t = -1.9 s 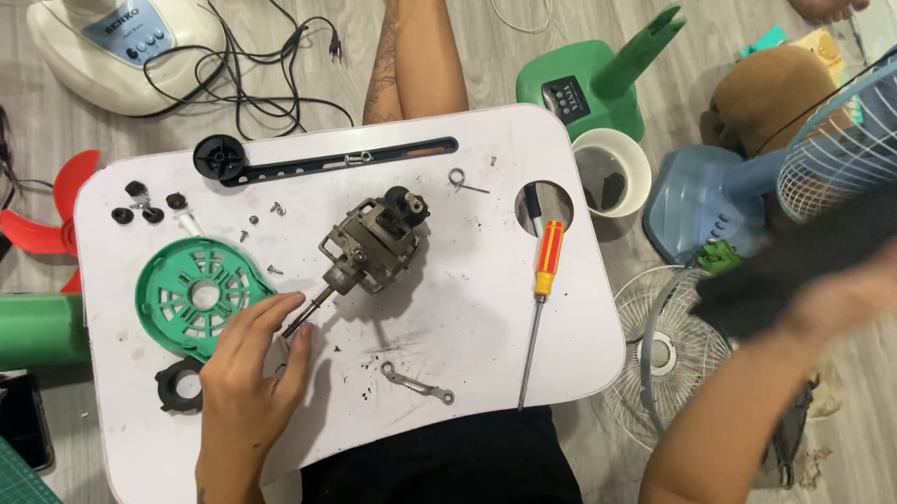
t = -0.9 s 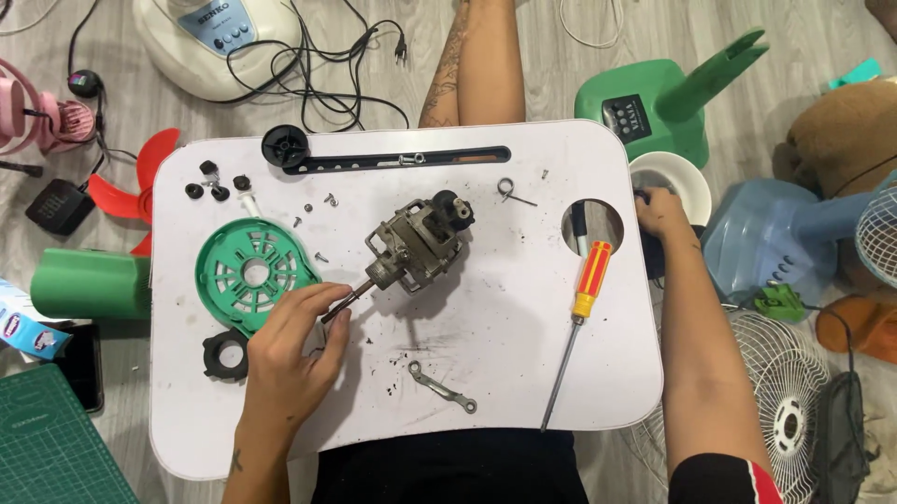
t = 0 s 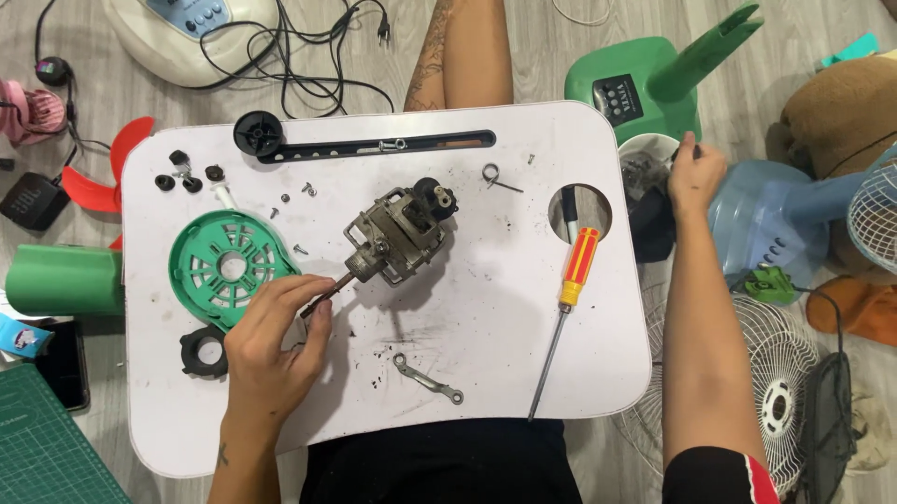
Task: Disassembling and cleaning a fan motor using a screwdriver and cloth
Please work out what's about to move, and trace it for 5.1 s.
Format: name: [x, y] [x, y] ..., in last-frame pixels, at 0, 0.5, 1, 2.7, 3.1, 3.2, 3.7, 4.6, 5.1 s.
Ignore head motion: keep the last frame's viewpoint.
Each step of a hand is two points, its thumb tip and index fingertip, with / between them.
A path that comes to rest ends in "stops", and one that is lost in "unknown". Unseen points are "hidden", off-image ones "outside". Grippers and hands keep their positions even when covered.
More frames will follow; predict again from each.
black cloth: [655, 217] [679, 214] [668, 170] hidden [671, 177] [676, 180] [714, 172] [698, 158] [703, 171]
left hand: [327, 306]/[328, 285] [328, 303]/[330, 283] [329, 306]/[331, 289] [377, 406]/[398, 406] [363, 464]/[375, 451] [351, 478]/[342, 481] [290, 481]/[278, 490] [325, 454]/[330, 442] [334, 405]/[343, 389]
right hand: [685, 136]/[684, 161] [703, 176]/[709, 150] [691, 193]/[698, 133] unknown

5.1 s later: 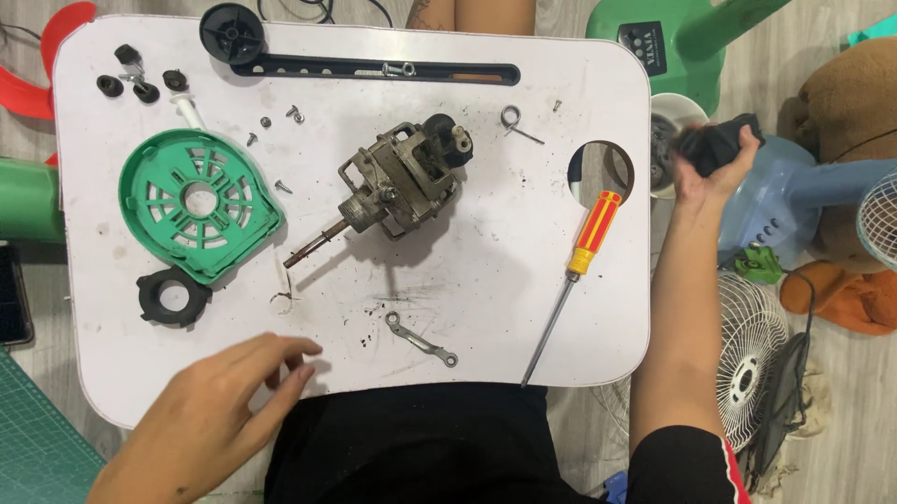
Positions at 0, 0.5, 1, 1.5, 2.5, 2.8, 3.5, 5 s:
black cloth: [716, 144] [733, 110] [731, 115] [746, 109] [800, 88] [742, 130] [488, 188] [436, 232]
metal fan motor: [404, 178] [404, 178] [404, 178] [389, 172] [394, 193] [388, 194] [344, 206] [383, 215]
left hand: [304, 382]/[315, 363] [313, 356]/[326, 337] [313, 324]/[324, 304] [312, 274]/[309, 234] [313, 247]/[309, 242] [312, 246]/[301, 230] [314, 253]/[296, 244] [370, 214]/[396, 194]
right hand: [745, 128]/[728, 124] [736, 87]/[715, 109] [722, 101]/[717, 116] [789, 88]/[756, 81] [841, 71]/[839, 67] [803, 120]/[825, 76] [520, 140]/[504, 115] [447, 216]/[450, 210]

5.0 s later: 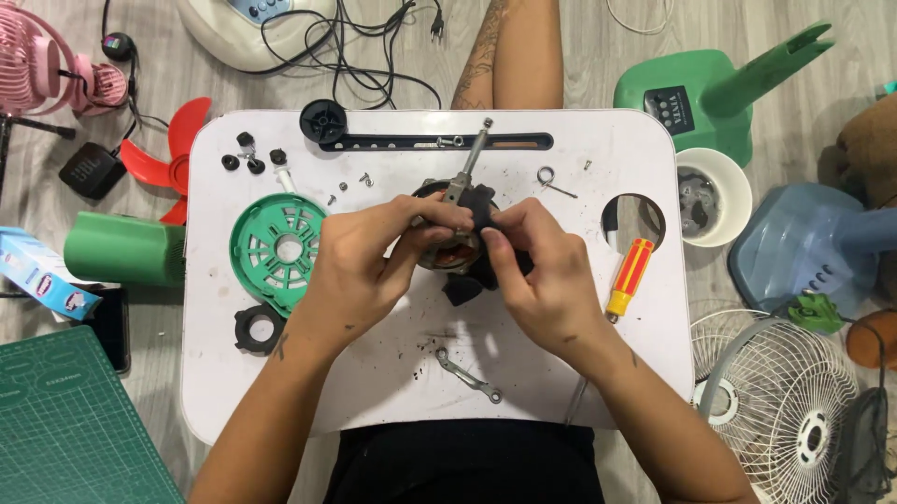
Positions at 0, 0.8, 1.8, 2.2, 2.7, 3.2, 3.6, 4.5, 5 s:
black cloth: [484, 252] [517, 236] [525, 232] [483, 240] [559, 216] [617, 218] [561, 237] [560, 240] [547, 242]
metal fan motor: [446, 231] [447, 231] [449, 233] [450, 234] [446, 231] [437, 272] stops
left hand: [435, 234]/[454, 216] [426, 237]/[444, 230] [444, 243]/[456, 249] [448, 248]/[461, 253] [433, 230]/[453, 235] [421, 237]/[444, 238] [427, 239]/[444, 261] [436, 243]/[454, 264] [431, 233]/[454, 253]
right hand: [491, 239]/[494, 234] [559, 200]/[553, 192] [576, 204]/[568, 201] [497, 235]/[501, 229] [651, 171]/[633, 170] [687, 226]/[697, 215] [514, 286]/[512, 282] [493, 294]/[502, 291] [535, 281]/[533, 280]

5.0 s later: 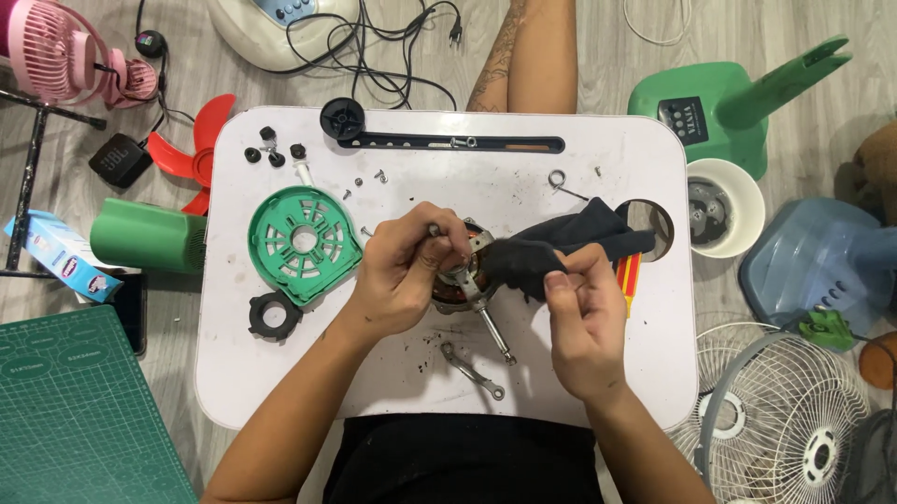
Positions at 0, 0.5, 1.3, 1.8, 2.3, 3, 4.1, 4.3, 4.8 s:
black cloth: [568, 245] [561, 248] [553, 246] [563, 251] [554, 259] [562, 250] stops
metal fan motor: [461, 272] [460, 275] [449, 279] [446, 280] [449, 276] [452, 277] [460, 294] stops
left hand: [449, 231]/[471, 252] [467, 248]/[481, 253] [446, 241]/[452, 286] [438, 240]/[389, 288] [428, 226]/[405, 294] [420, 216]/[401, 290] [467, 292]/[412, 310] [464, 283]/[416, 309] [472, 250]/[447, 289]
right hand: [554, 284]/[552, 283] [499, 326]/[499, 311] [506, 323]/[505, 315] [513, 306]/[517, 301] [490, 327]/[498, 319] [503, 312]/[508, 303] [504, 314]/[512, 302] [511, 308]/[516, 300] [519, 301]/[513, 290]

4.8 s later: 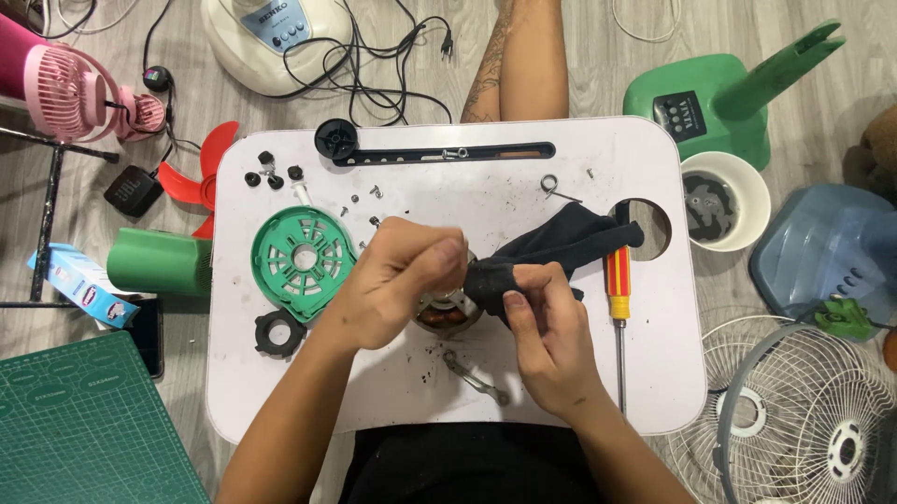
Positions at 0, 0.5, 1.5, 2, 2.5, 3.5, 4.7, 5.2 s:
black cloth: [554, 252] [550, 249] [555, 271] [572, 285] [565, 268] [546, 250] [547, 258] [534, 244]
metal fan motor: [447, 295] [442, 293] [458, 319] [469, 310] [476, 299] [475, 302] [475, 295] [462, 282]
left hand: [452, 253]/[431, 292] [422, 283]/[470, 257] [480, 317]/[490, 316] [506, 313]/[515, 305] [495, 307]/[499, 295] [499, 299]/[511, 291] [497, 290]/[502, 272] [490, 286]/[494, 251]
right hand: [509, 301]/[502, 290] [520, 297]/[522, 291] [590, 331]/[598, 326] [646, 327]/[650, 317] [606, 294]/[590, 237] [524, 319]/[519, 294] [586, 276]/[562, 253] [509, 314]/[502, 293]

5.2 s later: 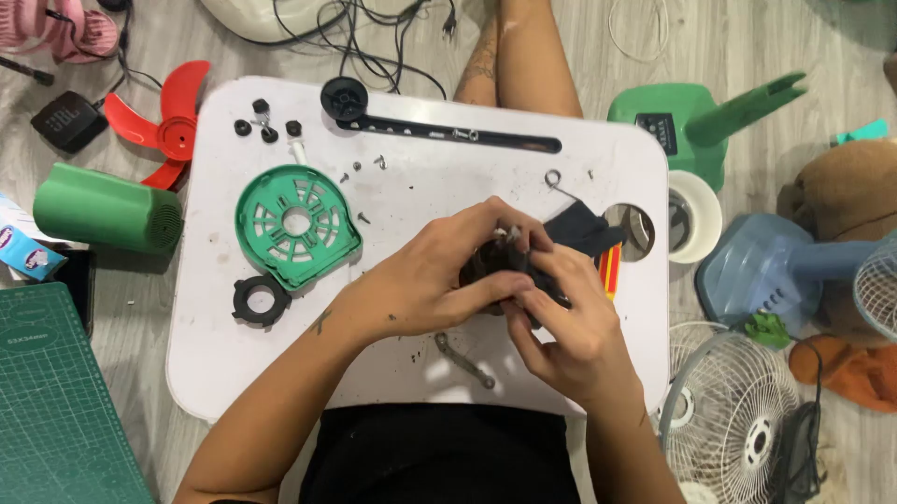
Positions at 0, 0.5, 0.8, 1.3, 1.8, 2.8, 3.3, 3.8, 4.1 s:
metal fan motor: [491, 273] [496, 280] [496, 278] [498, 283] [497, 283] [499, 295] [501, 294] [507, 294] [508, 290]
red and yellow screwdriver handle: [610, 269] [610, 269] [610, 269] [639, 271] [615, 289] stops
metal screwdriver shaft: [612, 417] [612, 417] [613, 366] [660, 325] [629, 355] [747, 348] [694, 316] [639, 324] hidden
left hand: [519, 281]/[529, 247] [501, 279]/[517, 259] [502, 279]/[513, 258] [505, 283]/[511, 266] [502, 286]/[508, 266] [499, 316]/[520, 289] [500, 321]/[525, 287] [516, 317]/[538, 281] [518, 303]/[535, 283]
right hand: [512, 312]/[513, 290] [628, 307]/[630, 297] [594, 353]/[611, 356] [645, 318]/[645, 313] [610, 344]/[622, 375] [709, 329]/[652, 333] [571, 294]/[589, 301] [516, 293]/[557, 305] [606, 333]/[639, 271]

